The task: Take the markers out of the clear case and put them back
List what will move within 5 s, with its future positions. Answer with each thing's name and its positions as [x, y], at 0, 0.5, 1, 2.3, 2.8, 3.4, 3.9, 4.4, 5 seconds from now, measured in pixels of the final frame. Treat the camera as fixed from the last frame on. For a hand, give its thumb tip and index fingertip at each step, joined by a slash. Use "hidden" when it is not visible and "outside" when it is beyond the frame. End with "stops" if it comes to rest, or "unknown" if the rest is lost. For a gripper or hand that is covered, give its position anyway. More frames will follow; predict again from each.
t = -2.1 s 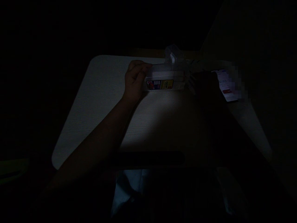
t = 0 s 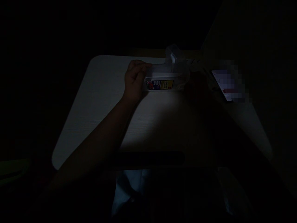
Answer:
right hand: [184, 84]/[178, 78] [187, 83]/[183, 83] unknown

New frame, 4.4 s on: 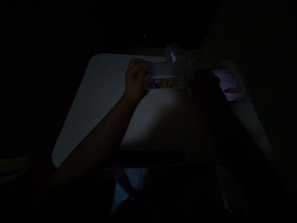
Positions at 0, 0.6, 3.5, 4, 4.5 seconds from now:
right hand: [189, 83]/[186, 77] [185, 82]/[178, 80] unknown

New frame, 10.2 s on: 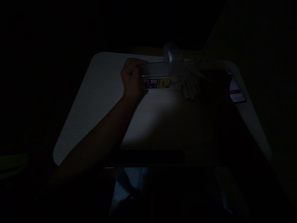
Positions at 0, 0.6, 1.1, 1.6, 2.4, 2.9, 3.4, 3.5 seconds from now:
white marker: hidden hidden hidden hidden [186, 80] [205, 67] [201, 68] [201, 67]

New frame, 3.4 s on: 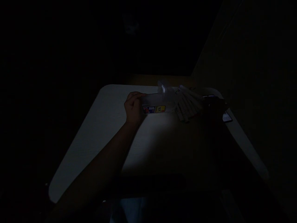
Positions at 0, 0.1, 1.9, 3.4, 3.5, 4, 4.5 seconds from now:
right hand: [206, 101]/[204, 101] [205, 101]/[204, 102] [202, 107]/[200, 104] unknown

